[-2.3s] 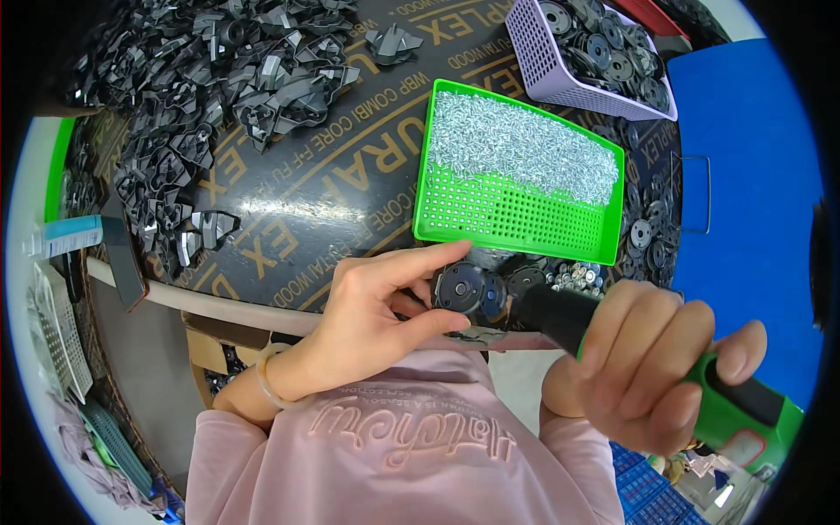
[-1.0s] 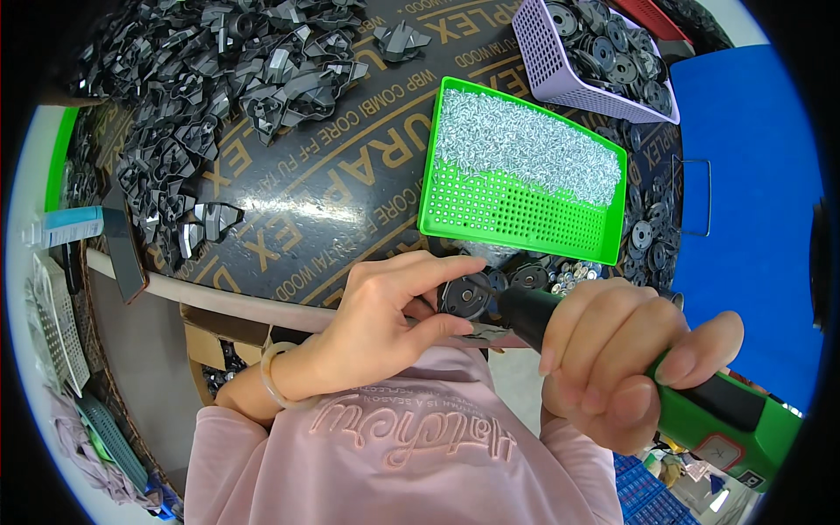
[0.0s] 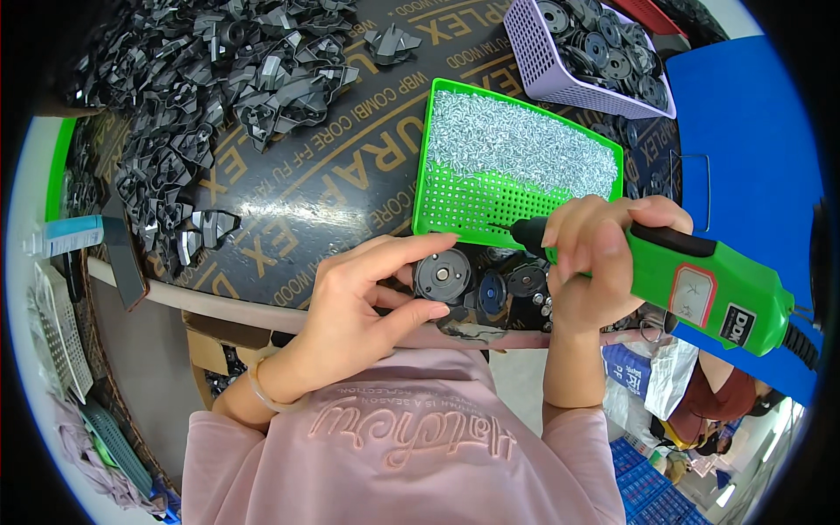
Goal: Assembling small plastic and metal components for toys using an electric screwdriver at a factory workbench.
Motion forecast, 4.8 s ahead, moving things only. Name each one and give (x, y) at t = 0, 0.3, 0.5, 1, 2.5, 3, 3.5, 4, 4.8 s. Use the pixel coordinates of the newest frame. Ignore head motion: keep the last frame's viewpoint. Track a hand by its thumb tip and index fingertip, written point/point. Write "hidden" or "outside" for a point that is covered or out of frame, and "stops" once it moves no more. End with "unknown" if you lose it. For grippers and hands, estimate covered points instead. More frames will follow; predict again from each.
green electric screwdriver: (663, 273) (666, 287) (684, 366) (641, 422) (674, 293) (659, 284) (687, 396) (669, 406) (668, 254)
black plastic wheel assembly: hidden hidden hidden hidden (451, 275) (417, 287) (450, 285) (454, 289) (451, 282)
left hand: (433, 308)/(448, 237) (432, 306)/(441, 238) (442, 304)/(455, 234) (434, 314)/(456, 242) (454, 284)/(433, 260) (416, 281)/(411, 259) (450, 317)/(466, 247) (451, 321)/(467, 256) (449, 313)/(463, 248)
right hand: (601, 220)/(645, 204) (614, 229)/(660, 214) (688, 375)/(730, 322) (588, 464)/(668, 391) (633, 251)/(669, 222) (587, 230)/(638, 214) (681, 420)/(722, 359) (625, 420)/(679, 363) (599, 196)/(645, 180)

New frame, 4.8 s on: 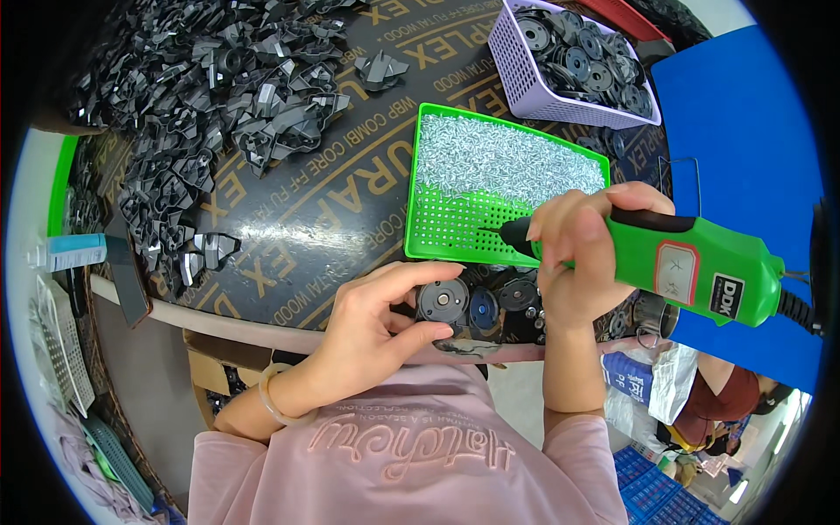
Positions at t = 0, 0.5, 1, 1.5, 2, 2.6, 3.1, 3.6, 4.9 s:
green electric screwdriver: (650, 259) (664, 284) (656, 380) (652, 376) (649, 246) (676, 340) (640, 412) (638, 416) (754, 320)
black plastic wheel assembly: (442, 299) (447, 298) (454, 306) (452, 311) (444, 295) (444, 294) (447, 298) (448, 307) (403, 316)
left hand: (443, 329)/(453, 266) (449, 330)/(451, 266) (448, 336)/(461, 271) (444, 337)/(458, 280) (440, 326)/(454, 266) (439, 326)/(445, 264) (439, 329)/(453, 265) (441, 340)/(456, 276) (439, 334)/(414, 301)
right hand: (578, 208)/(623, 188) (619, 232)/(661, 211) (606, 403)/(669, 331) (596, 401)/(654, 329) (580, 191)/(621, 172) (678, 348)/(716, 289) (566, 453)/(638, 376) (565, 467)/(632, 393) (705, 454)/(712, 455)

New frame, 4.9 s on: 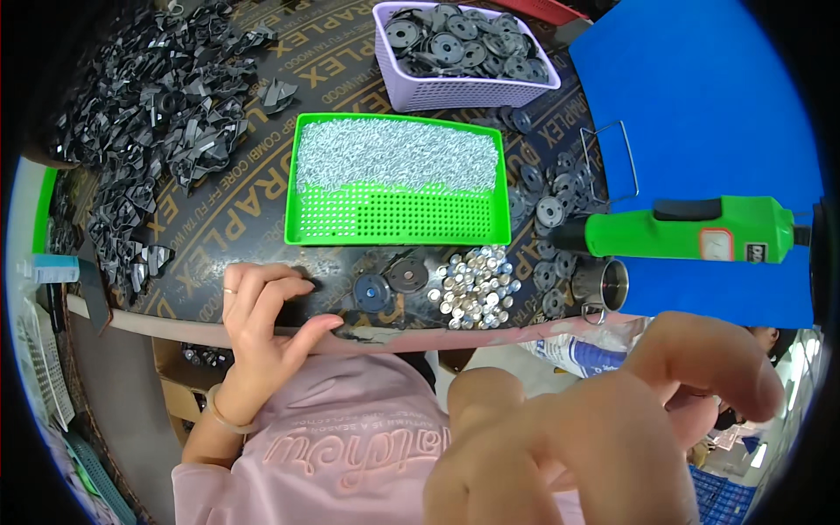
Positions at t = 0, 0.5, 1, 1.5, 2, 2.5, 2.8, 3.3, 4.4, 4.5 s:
green electric screwdriver: (682, 231) (682, 231) (682, 231) (682, 231) (652, 279) (488, 155) (474, 150) (499, 162) (372, 303) (370, 301)
black plastic wheel assembly: (295, 302) (271, 298) (273, 300) hidden hidden hidden hidden hidden hidden hidden
bluish-black plastic wheel assembly: (371, 291) (371, 291) (371, 291) (372, 289) (330, 317) (284, 305) (308, 294) (342, 286) (347, 296) (348, 297)
left hand: (335, 320)/(301, 286) (301, 301)/(272, 282) (307, 311)/(286, 289) (388, 305)/(351, 289) (327, 317)/(323, 301) (285, 303)/(296, 286) (325, 326)/(321, 269) (354, 317)/(344, 260) (351, 322)/(347, 269) (351, 323)/(348, 269)
right hand: (666, 427)/(665, 426) (699, 394)/(744, 334) (663, 432)/(719, 350) (705, 379)/(727, 288) (645, 349)/(673, 204) (427, 148)/(476, 106) (394, 136)/(428, 111) (414, 136)/(447, 114) (358, 328)/(423, 281) (357, 335)/(423, 286)

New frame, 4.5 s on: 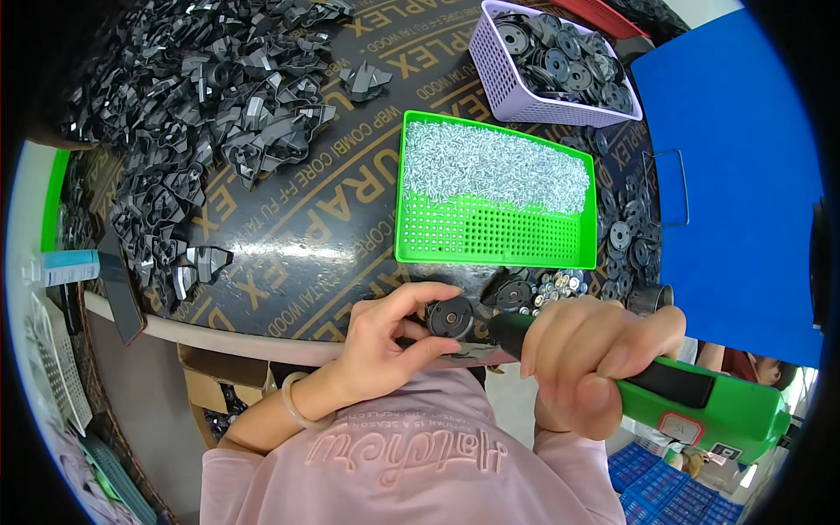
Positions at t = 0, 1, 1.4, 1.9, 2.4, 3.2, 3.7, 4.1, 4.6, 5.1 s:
green electric screwdriver: (650, 387) (637, 229) (667, 331) (616, 390) (600, 391) (623, 222) (650, 270) (589, 447) (583, 448) (576, 446)
left hand: (448, 341)/(451, 287) (454, 338)/(460, 279) (450, 334)/(454, 275) (450, 335)/(459, 276) (446, 339)/(458, 279) (459, 342)/(456, 279) stops
right hand: (588, 399)/(627, 351) (569, 182)/(598, 155) (673, 324)/(694, 264) (608, 385)/(642, 317) (555, 387)/(609, 336) (568, 184)/(596, 163) (633, 236)/(657, 196) (591, 436)/(641, 368) (574, 442)/(626, 377) (558, 445)/(611, 383)

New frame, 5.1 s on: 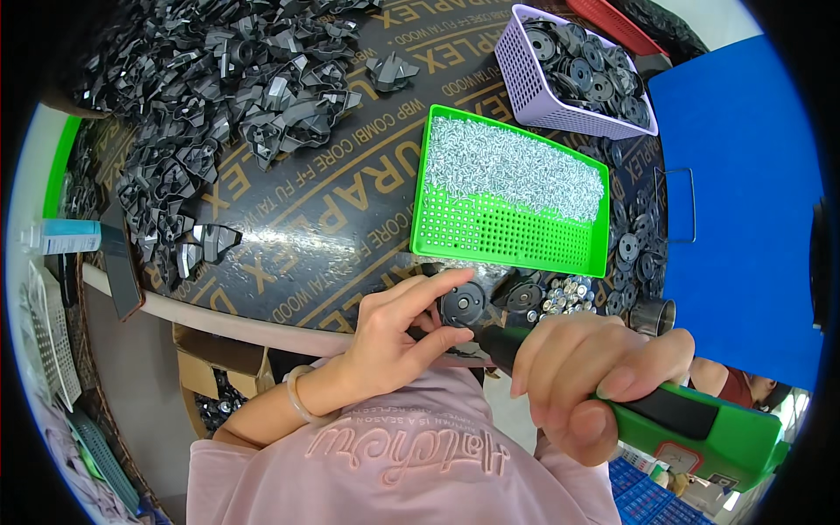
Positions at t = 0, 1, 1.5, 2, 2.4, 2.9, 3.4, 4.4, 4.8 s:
green electric screwdriver: (643, 409) (721, 341) (716, 318) (697, 276) (653, 228) (655, 228) (700, 341) (672, 378) (669, 386)
bluish-black plastic wheel assembly: (462, 303) (218, 378) hidden hidden hidden hidden hidden hidden hidden
black plastic wheel assembly: (522, 295) (522, 295) (522, 295) (496, 318) (447, 327) (463, 308) stops
left hand: (460, 334)/(469, 269) (220, 404)/(229, 366) (505, 323)/(485, 308) (504, 328)/(496, 315) (458, 328)/(455, 281) (460, 342)/(471, 277) (454, 336)/(464, 274) (455, 335)/(467, 278) (462, 334)/(469, 277)
right hand: (579, 439)/(631, 378) (733, 330)/(741, 288) (713, 286)/(722, 251) (662, 232)/(681, 208) (596, 174)/(620, 159) (601, 176)/(626, 158) (688, 335)/(701, 285) (612, 381)/(658, 317) (605, 388)/(660, 322)

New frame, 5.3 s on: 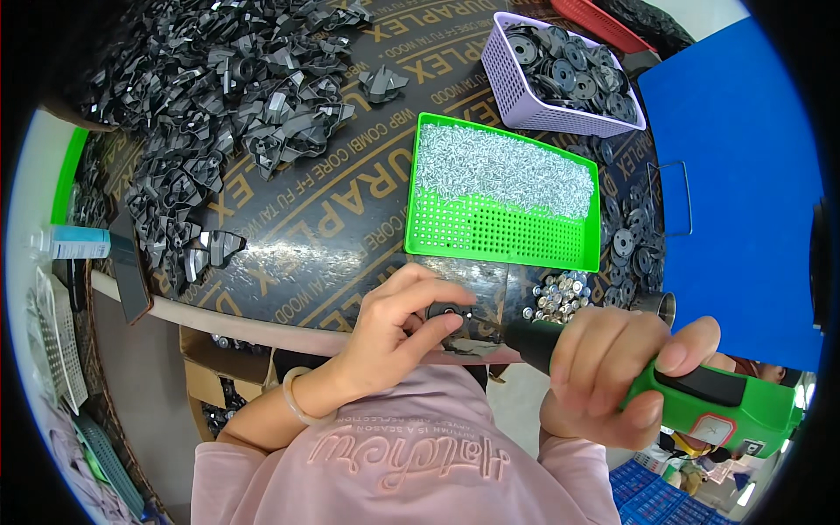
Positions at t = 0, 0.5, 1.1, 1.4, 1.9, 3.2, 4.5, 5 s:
green electric screwdriver: (667, 390) (662, 397) (659, 395) (652, 382) (637, 389) (674, 315) (636, 363) (632, 246)
black plastic wheel assembly: (448, 315) (454, 295) (463, 308) (458, 309) (450, 310) (455, 304) (456, 315) (459, 302)
left hand: (456, 323)/(462, 296) (460, 322)/(457, 311) (468, 330)/(474, 292) (460, 337)/(465, 286) (453, 337)/(458, 285) (459, 334)/(457, 276) (453, 341)/(461, 287) (459, 328)/(462, 271)
right hand: (643, 418)/(678, 350) (643, 426)/(671, 361) (633, 419)/(659, 355) (604, 396)/(635, 339) (526, 385)/(596, 348) (665, 322)/(682, 247) (515, 378)/(588, 312) (567, 202)/(598, 186)

